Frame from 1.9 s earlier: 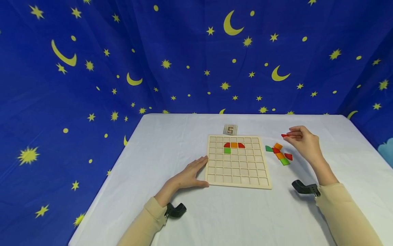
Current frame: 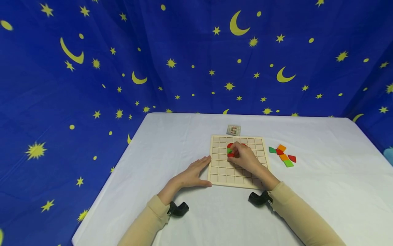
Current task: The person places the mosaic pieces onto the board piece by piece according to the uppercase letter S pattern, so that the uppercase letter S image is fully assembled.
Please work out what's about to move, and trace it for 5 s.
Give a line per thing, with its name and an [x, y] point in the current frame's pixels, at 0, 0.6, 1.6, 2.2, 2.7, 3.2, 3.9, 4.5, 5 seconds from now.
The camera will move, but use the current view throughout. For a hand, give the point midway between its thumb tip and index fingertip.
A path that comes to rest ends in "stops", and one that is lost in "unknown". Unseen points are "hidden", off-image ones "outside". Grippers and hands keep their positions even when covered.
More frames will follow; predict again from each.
orange square mosaic piece: [282, 148] [282, 148] [282, 148] [282, 148] [282, 147] [283, 145] [272, 138] [249, 146] [241, 152]
right hand: [228, 155] [228, 155] [259, 141] [287, 143] [285, 146] [285, 144] [274, 137] [251, 146] [242, 151]

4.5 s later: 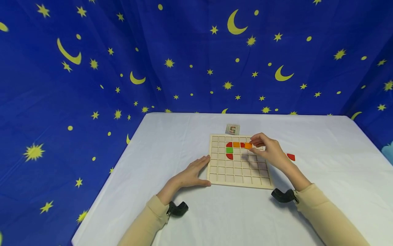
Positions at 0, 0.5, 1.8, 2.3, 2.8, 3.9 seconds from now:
orange square mosaic piece: [248, 146] [240, 152] [237, 157] stops
right hand: [249, 145] [241, 150] [236, 156] [236, 157] [237, 154] [273, 137]

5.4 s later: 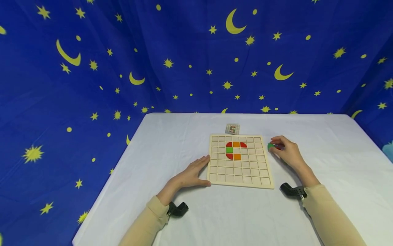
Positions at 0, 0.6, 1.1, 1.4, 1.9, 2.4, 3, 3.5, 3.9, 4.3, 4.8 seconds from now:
teal quarter-circle mosaic piece: [271, 146] [274, 137] [259, 142] [251, 148] [245, 156] stops
right hand: [270, 144] [273, 135] [258, 141] [249, 147] [242, 155] [241, 156] [243, 152] [263, 139] [287, 145] [289, 157] [287, 159]

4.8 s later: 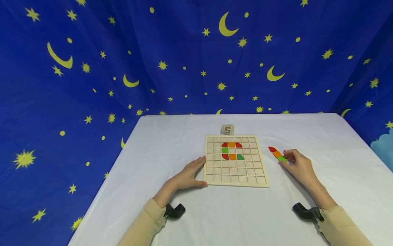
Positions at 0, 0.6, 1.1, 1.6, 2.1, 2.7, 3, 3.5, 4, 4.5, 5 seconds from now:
light green square mosaic piece: [282, 159] [283, 152] [268, 145] [246, 157] [242, 163] stops
right hand: [281, 158] [284, 151] [267, 144] [245, 156] [240, 162] [240, 162] [239, 162] [250, 148] [289, 140] [286, 150] [285, 150]

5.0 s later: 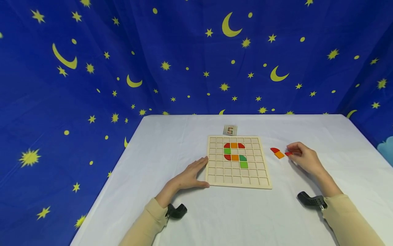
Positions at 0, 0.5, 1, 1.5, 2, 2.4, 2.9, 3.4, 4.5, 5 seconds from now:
red quarter-circle mosaic piece: [289, 154] [288, 153] [288, 153] [288, 153] [287, 152] [289, 155] [289, 156] [289, 156] [275, 146] [256, 154]
right hand: [288, 151] [289, 151] [287, 152] [286, 152] [289, 151] [287, 152] [288, 155] [287, 155] [272, 145] [253, 153]

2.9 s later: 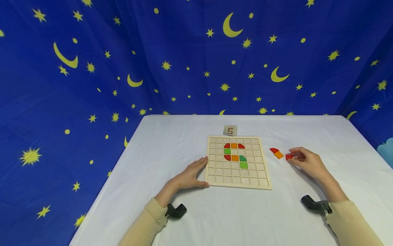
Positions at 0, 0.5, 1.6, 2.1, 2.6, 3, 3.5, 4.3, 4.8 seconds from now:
red quarter-circle mosaic piece: [289, 156] [289, 157] [275, 146] [256, 155] [248, 166] [245, 171] stops
right hand: [288, 156] [287, 156] [272, 146] [253, 153] [244, 164] [240, 171] [240, 171] [273, 143] [282, 146]

